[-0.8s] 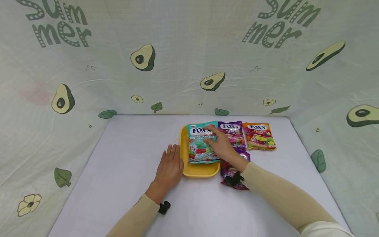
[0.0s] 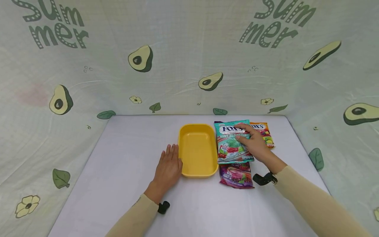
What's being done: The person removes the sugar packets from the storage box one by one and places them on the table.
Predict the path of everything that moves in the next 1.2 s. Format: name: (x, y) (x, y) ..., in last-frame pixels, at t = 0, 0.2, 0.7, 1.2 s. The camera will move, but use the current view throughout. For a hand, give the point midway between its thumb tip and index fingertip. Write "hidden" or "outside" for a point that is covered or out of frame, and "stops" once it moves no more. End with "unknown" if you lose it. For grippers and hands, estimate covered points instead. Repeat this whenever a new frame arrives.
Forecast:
teal Fox's candy packet: (235, 142) (251, 147) (271, 166) (267, 167)
right hand: (238, 131) (255, 135) (275, 154) (269, 157)

